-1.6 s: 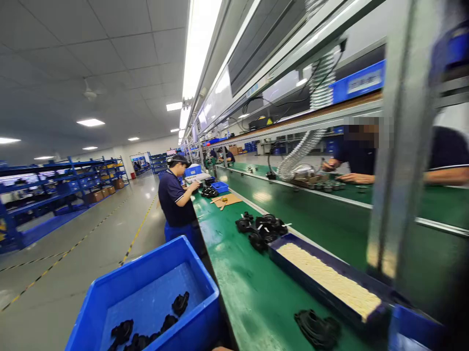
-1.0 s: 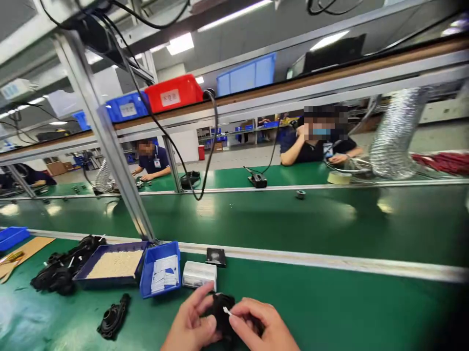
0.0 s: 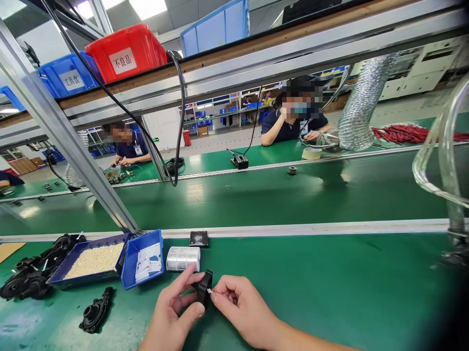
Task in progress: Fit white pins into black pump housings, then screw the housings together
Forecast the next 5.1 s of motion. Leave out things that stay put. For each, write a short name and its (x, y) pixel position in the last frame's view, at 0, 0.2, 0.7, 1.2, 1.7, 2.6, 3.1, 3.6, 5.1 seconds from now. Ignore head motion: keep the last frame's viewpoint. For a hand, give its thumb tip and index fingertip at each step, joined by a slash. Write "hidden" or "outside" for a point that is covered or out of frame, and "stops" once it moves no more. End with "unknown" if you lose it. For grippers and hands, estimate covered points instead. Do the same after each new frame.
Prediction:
black pump housing: (205, 290) (206, 295) (207, 299) (198, 283) (202, 282) (202, 283) (202, 283) (202, 283) (199, 289)
white pin: (210, 292) (211, 297) (213, 285) (216, 273) (213, 281) (211, 272) (205, 301) (205, 307) (207, 295)
small white washer: (209, 291) (210, 296) (216, 309) (223, 323) (231, 340) (210, 314) (200, 301) (203, 306) (205, 293)
left hand: (200, 304)/(194, 267) (204, 311)/(199, 275) (208, 317)/(206, 283) (191, 288)/(188, 253) (192, 287)/(190, 256) outside/(233, 335) (199, 303)/(191, 275) (197, 306)/(187, 269) (187, 284)/(196, 276)
right hand: (211, 296)/(220, 307) (212, 299)/(222, 310) (212, 303)/(227, 317) (215, 279)/(208, 279) (213, 280)/(210, 288) (213, 271)/(216, 281) (209, 300)/(217, 317) (208, 309)/(217, 322) (209, 296)/(213, 310)

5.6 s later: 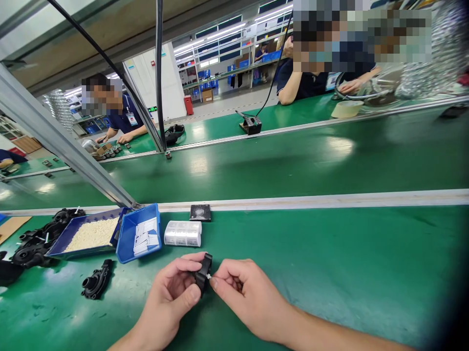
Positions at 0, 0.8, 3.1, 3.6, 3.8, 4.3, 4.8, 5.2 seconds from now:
left hand: (200, 287)/(199, 269) (202, 292)/(199, 256) (108, 222)/(103, 220) (115, 223)/(112, 224) (115, 224)/(111, 224) (101, 224)/(110, 219) (195, 274)/(196, 273) (200, 274)/(199, 275)

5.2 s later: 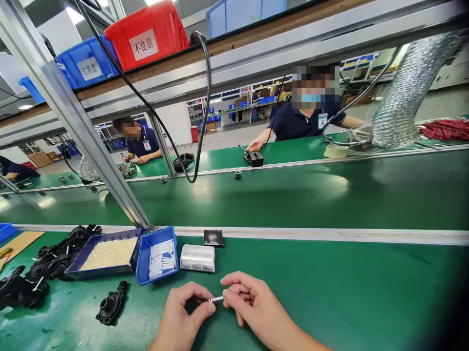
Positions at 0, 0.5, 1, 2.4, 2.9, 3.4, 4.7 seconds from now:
black pump housing: (112, 305) (112, 305) (112, 305) (112, 305) (120, 298) hidden (214, 304)
white pin: (218, 299) (227, 289) (221, 296) (219, 313) (226, 272) (227, 276) (218, 310)
small white washer: (210, 301) (208, 299) (215, 297) (216, 315) (224, 270) (225, 275) (216, 309)
left hand: (214, 304)/(213, 306) (216, 305)/(211, 301) (214, 305)/(214, 302) (214, 319)/(223, 291) (111, 316)/(120, 297) unknown
right hand: (221, 289)/(220, 290) (229, 295)/(218, 284) (223, 294)/(227, 303) (218, 310)/(218, 321) (227, 274)/(225, 284) (228, 277)/(228, 287) (227, 312)/(225, 326)

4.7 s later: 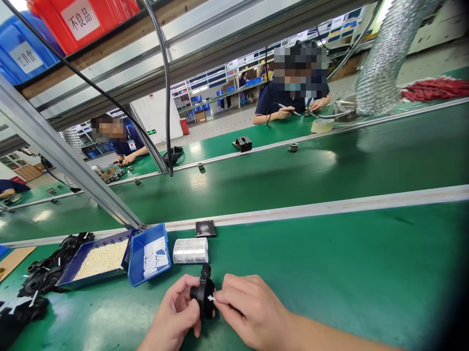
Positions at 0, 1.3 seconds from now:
black pump housing: (204, 294) (231, 275)
left hand: (199, 305)/(203, 287) (224, 263)/(216, 246)
right hand: (220, 300)/(220, 313) (224, 271)/(235, 280)

